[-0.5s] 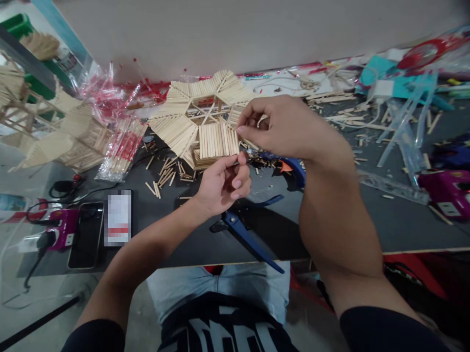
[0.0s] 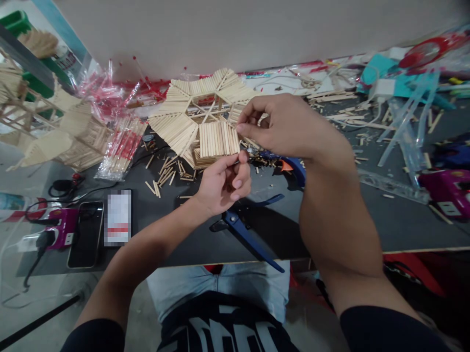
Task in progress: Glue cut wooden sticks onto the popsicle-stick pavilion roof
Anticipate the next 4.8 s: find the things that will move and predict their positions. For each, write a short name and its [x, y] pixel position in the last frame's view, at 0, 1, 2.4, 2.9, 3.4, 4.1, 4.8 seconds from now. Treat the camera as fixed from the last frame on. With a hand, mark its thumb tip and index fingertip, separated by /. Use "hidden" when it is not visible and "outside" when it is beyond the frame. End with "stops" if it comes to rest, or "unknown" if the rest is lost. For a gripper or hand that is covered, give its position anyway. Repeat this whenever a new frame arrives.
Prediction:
short wooden stick: [238, 143] [238, 143] [216, 190] [222, 185] [219, 188] [201, 169] [208, 171]
left hand: [238, 158]/[242, 163] [238, 157]/[241, 164] [214, 190]/[214, 204] [220, 190]/[217, 195] [224, 191]/[220, 189] [205, 170]/[205, 172] [207, 176]/[216, 177]
right hand: [238, 132]/[239, 131] [232, 133]/[238, 131] [216, 190]/[217, 192] [228, 184]/[229, 183] [222, 194]/[223, 191] [222, 202]/[227, 193] [258, 231]/[252, 207]

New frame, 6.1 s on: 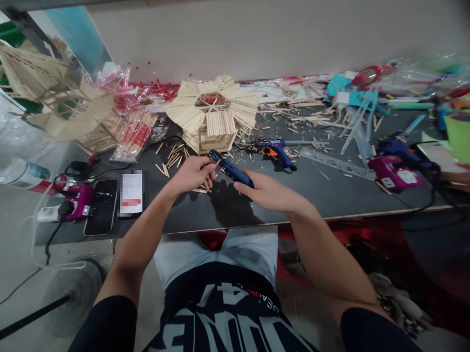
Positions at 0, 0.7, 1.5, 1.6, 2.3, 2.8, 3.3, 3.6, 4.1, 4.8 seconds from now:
blue-handled cutters: [232, 170] [230, 172] [229, 172] [229, 172] [224, 169] [226, 168] [226, 169] [226, 169] [226, 172] [241, 185]
left hand: [214, 167]/[217, 174] [214, 170]/[216, 174] [213, 169]/[212, 177] [214, 168]/[212, 177] [211, 168]/[211, 178] [213, 165]/[211, 177] [213, 166]/[211, 175] [212, 167]/[211, 175] [216, 177]/[213, 181] [219, 176]/[221, 173]
right hand: [233, 184]/[240, 189] [234, 186]/[231, 184] [234, 185]/[231, 185] [234, 185]/[232, 185] [229, 174]/[238, 190] [234, 171]/[236, 189] [234, 172]/[235, 190] [234, 172]/[235, 190] [236, 177]/[241, 186] [243, 191]/[256, 179]

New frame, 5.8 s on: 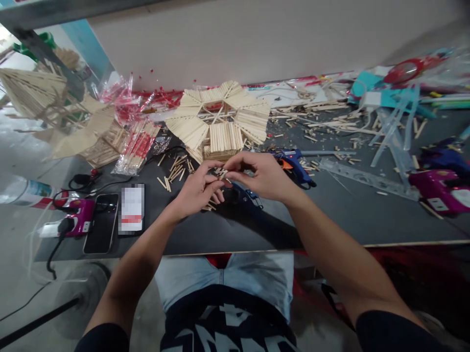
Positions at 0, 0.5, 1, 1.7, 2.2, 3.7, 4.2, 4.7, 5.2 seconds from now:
short wooden stick: [223, 175] [227, 180] [227, 179] [225, 173] [212, 163] [204, 159] [222, 174] [221, 172] [203, 160]
left hand: [224, 184]/[222, 169] [226, 188]/[229, 177] [229, 185]/[229, 171] [230, 178]/[222, 170] [217, 167]/[208, 164] [207, 165]/[202, 159] [220, 181]/[222, 166] [222, 177]/[221, 166] [208, 164]/[210, 164]
right hand: [225, 175]/[226, 174] [231, 178]/[236, 182] [234, 178]/[236, 180] [233, 176]/[235, 178] [234, 172]/[236, 173] [228, 177]/[230, 181] [227, 178]/[233, 179] [225, 180]/[237, 179] [229, 178]/[241, 176]

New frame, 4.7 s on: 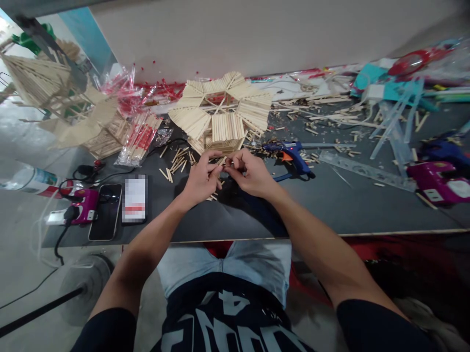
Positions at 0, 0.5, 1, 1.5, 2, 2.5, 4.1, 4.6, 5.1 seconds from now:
short wooden stick: [222, 162] [204, 151] [221, 161] [223, 164] [225, 163] [220, 160] [229, 176] [231, 178] [232, 180]
blue hot glue gun with orange trigger: [292, 154] [292, 154] [292, 154] [292, 154] [292, 154] [292, 154] [289, 150] [300, 136] [317, 114]
left hand: [223, 167]/[221, 157] [209, 154]/[210, 155] [225, 170]/[221, 167] [228, 173]/[220, 158] [227, 175]/[221, 152] [226, 167]/[220, 156] [234, 186]/[230, 167] [235, 191]/[232, 169] [237, 191]/[234, 170]
right hand: [226, 170]/[237, 169] [229, 168]/[241, 166] [225, 172]/[223, 154] [224, 174]/[218, 157] [225, 171]/[220, 152] [231, 162]/[231, 158] [275, 161]/[292, 166] unknown

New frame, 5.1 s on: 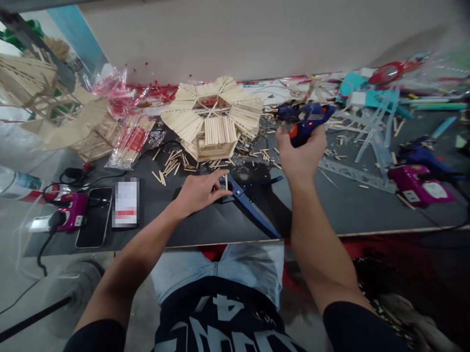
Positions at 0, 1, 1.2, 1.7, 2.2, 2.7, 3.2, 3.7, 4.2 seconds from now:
blue hot glue gun with orange trigger: [306, 119] [305, 70] [293, 63] [276, 80] [270, 85] [269, 85] [270, 82] [271, 80] [274, 77]
right hand: [278, 130]/[289, 124] [286, 106]/[291, 84] [284, 98]/[287, 80] [275, 107]/[277, 93] [272, 107]/[275, 97] [270, 107]/[275, 98] [271, 105]/[271, 94] [267, 103]/[274, 91] [273, 102]/[275, 88]

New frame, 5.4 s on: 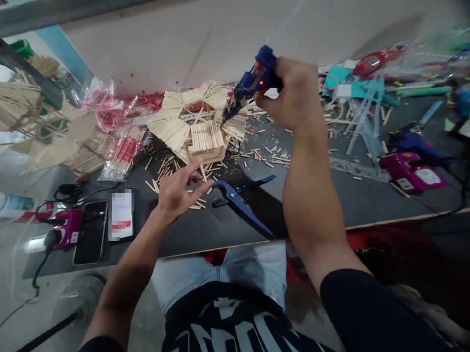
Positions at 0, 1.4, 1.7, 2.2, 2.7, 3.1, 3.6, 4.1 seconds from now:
short wooden stick: [203, 173] [224, 135] stops
blue hot glue gun with orange trigger: [255, 78] [314, 56] [316, 55] [316, 56] [315, 56] [314, 56] [312, 57] [309, 58]
left hand: [210, 181]/[201, 160] [242, 146]/[224, 127] [241, 147]/[223, 129] [243, 147]/[225, 130] stops
right hand: [256, 100]/[262, 89] [300, 86]/[299, 61] [299, 88]/[304, 65] [297, 87]/[307, 66] [298, 85]/[306, 66] [297, 87]/[301, 65] [297, 87]/[301, 68] [294, 88]/[300, 69]

